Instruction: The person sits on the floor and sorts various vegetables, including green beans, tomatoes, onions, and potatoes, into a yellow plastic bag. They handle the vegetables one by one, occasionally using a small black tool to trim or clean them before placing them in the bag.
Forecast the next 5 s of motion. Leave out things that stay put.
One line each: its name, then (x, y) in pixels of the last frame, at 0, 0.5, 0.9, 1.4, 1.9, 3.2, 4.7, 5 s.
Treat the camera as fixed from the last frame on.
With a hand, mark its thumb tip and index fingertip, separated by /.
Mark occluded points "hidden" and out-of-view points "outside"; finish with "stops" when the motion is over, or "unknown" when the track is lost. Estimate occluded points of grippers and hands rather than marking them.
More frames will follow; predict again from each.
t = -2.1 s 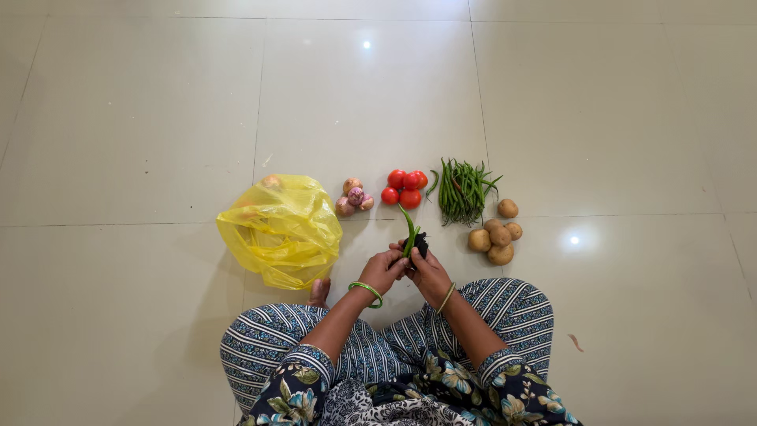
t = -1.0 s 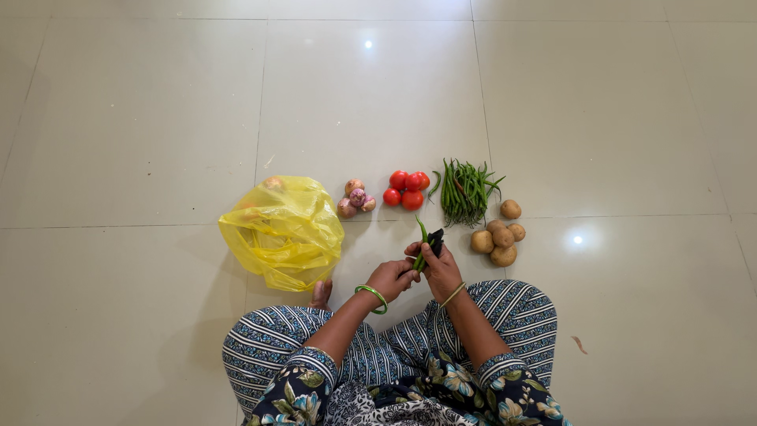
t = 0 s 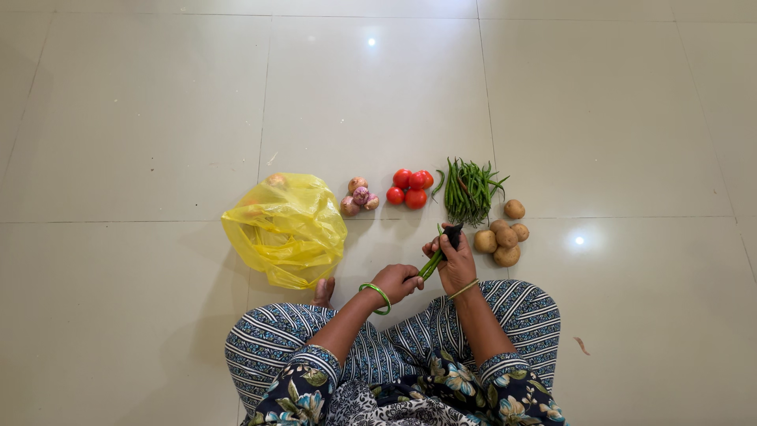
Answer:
small bunch of long green chilies: (433, 260) (435, 284) (414, 234) (409, 229) (418, 233) (416, 231) (426, 255) (429, 260)
small black cloth-like tool: (453, 235) (470, 234) (453, 238) (416, 244) (425, 244) (424, 241) (439, 238) (445, 236)
left hand: (420, 281)/(418, 287) (415, 300)/(412, 307) (409, 259)/(410, 266) (407, 253)/(407, 261) (413, 262)/(411, 268) (413, 258)/(413, 269) (419, 276)/(416, 285) (418, 280)/(416, 290)
right hand: (443, 236)/(444, 227) (463, 230)/(465, 225) (458, 231)/(451, 229) (420, 242)/(401, 238) (420, 243)/(403, 246) (413, 245)/(401, 245) (432, 237)/(425, 232) (437, 235)/(438, 226)

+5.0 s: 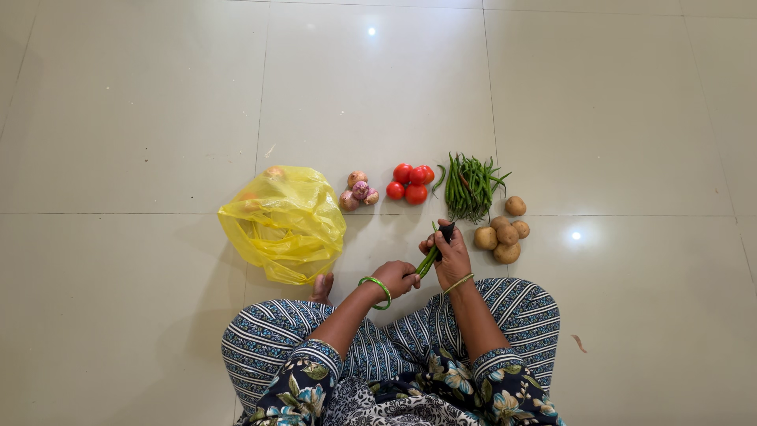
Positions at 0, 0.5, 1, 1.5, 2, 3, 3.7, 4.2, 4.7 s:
small bunch of long green chilies: (429, 257) (434, 273) (410, 229) (415, 224) (419, 230) (429, 257) (432, 254) (412, 223) (433, 250)
small black cloth-like tool: (446, 233) (465, 232) (443, 234) (422, 233) (429, 237) (447, 232) (478, 239) (414, 246) (455, 238)
left hand: (418, 277)/(416, 287) (416, 288)/(412, 297) (406, 249)/(408, 257) (411, 256)/(411, 260) (412, 264)/(412, 265) (419, 275)/(416, 283) (418, 275)/(415, 283) (407, 249)/(407, 254) (420, 273)/(418, 279)
right hand: (438, 232)/(439, 223) (459, 225)/(462, 219) (464, 226)/(443, 220) (415, 239)/(403, 230) (417, 239)/(410, 242) (441, 229)/(433, 235) (490, 229)/(478, 226) (411, 240)/(401, 242) (462, 228)/(454, 230)

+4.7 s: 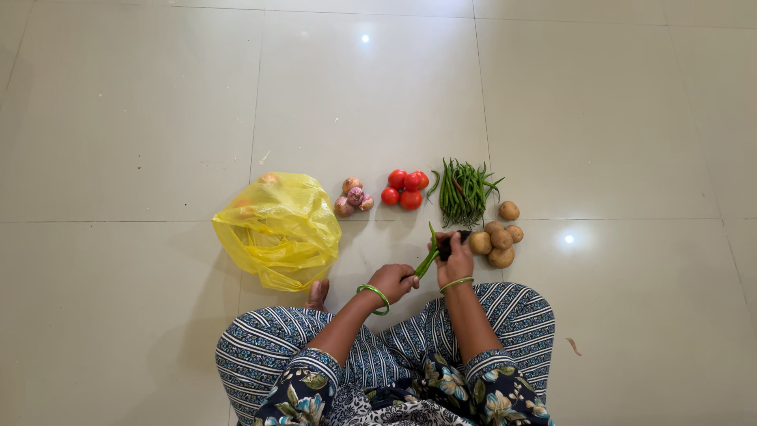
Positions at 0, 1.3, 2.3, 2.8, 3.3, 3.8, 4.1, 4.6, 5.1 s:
small bunch of long green chilies: (429, 256) (449, 190) hidden hidden hidden hidden hidden hidden hidden
small black cloth-like tool: (451, 244) (458, 198) (441, 232) (439, 249) (438, 253) (436, 255) (435, 255) (432, 254) (422, 250)
left hand: (416, 279)/(415, 285) (414, 270)/(411, 262) (362, 243)/(366, 241) (324, 210)/(298, 196) (271, 204)/(275, 188) (280, 203)/(274, 198) (280, 205)/(277, 209) (281, 223)/(274, 213) (328, 268)/(320, 259)
right hand: (458, 234)/(450, 236) (446, 201)/(458, 200) (434, 238)/(434, 231) (432, 254)/(431, 247) (434, 262)/(430, 251) (431, 264)/(427, 254) (427, 262)/(425, 254) (425, 259)/(423, 252) (414, 256)/(423, 252)

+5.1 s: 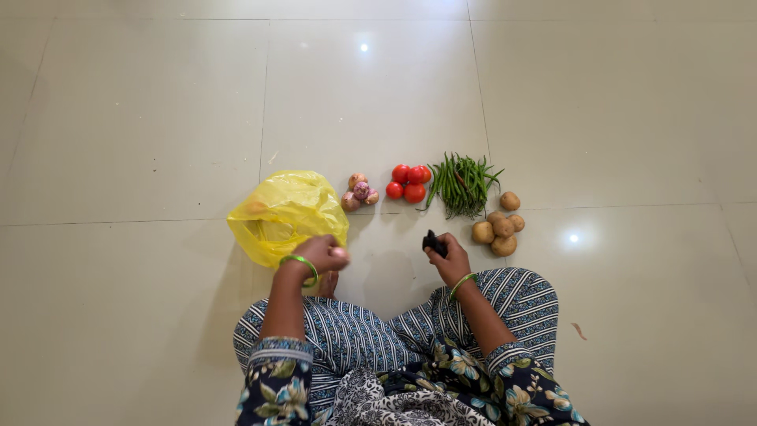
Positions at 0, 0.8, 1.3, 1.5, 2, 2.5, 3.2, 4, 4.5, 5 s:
small black cloth-like tool: (434, 244) (430, 243) (416, 236) (398, 235) (408, 233) (410, 248) (409, 233) (412, 238) stops
pink onion: (338, 253) (401, 239) (404, 244) (400, 248) (412, 246) (397, 235) (408, 245) (403, 244) (405, 241) (398, 243)
left hand: (344, 260)/(336, 253) (403, 241)/(394, 233) (408, 249)/(397, 239) (407, 252)/(397, 242) (413, 256)/(405, 238) (402, 246)/(391, 223) (413, 259)/(401, 238) (411, 256)/(402, 235) (408, 252)/(399, 233) (406, 252)/(391, 244)
right hand: (426, 250)/(435, 246) (432, 239)/(433, 232) (424, 239)/(419, 227) (411, 250)/(404, 234) (427, 236)/(410, 232) stops

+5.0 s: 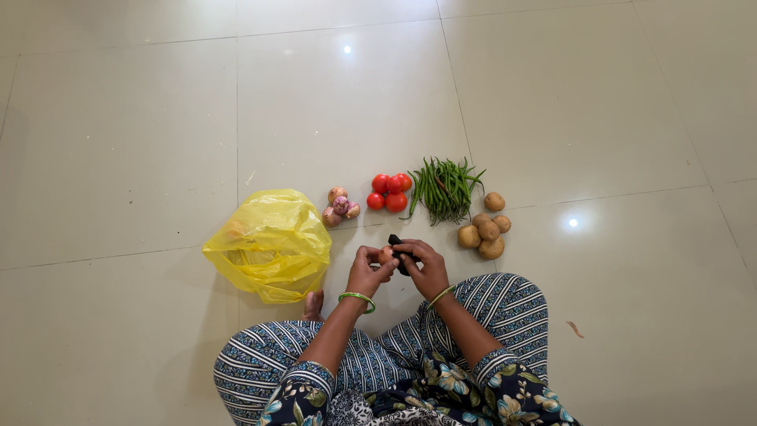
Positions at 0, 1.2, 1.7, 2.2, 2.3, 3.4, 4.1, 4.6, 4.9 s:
left hand: (396, 262)/(381, 254) (395, 261)/(385, 245) (400, 267)/(391, 249) (401, 267)/(392, 248) (398, 264)/(388, 248) (395, 260)/(381, 241) (405, 271)/(391, 248) stops
right hand: (402, 256)/(397, 245) (408, 247)/(399, 244) (404, 251)/(400, 244) (411, 243)/(400, 245) (411, 245)/(400, 246) (397, 258)/(397, 250) (413, 241)/(403, 247) (409, 254)/(408, 249) (408, 259)/(409, 253)

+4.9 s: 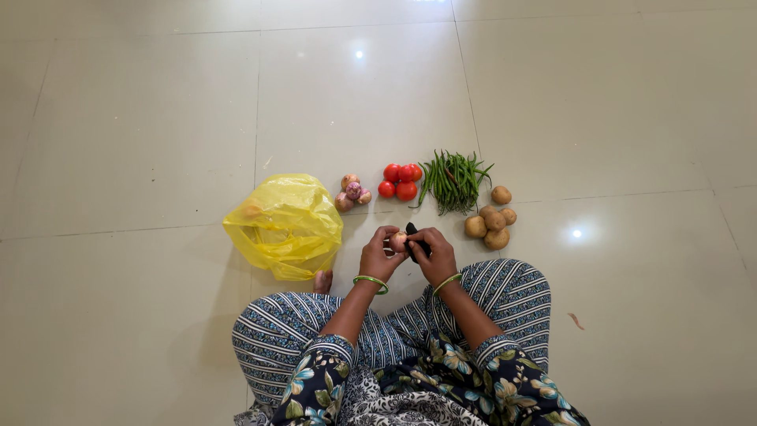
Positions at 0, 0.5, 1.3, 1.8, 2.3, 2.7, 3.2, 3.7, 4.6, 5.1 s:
small black cloth-like tool: (416, 239) (424, 256) (424, 255) (425, 241) (415, 239) (423, 238) (417, 239) (425, 239) (418, 237) (424, 241)
pink onion: (399, 241) (411, 244) (408, 244) (406, 244) (404, 252) (412, 252) (402, 248) (412, 257) (400, 243) (411, 256)

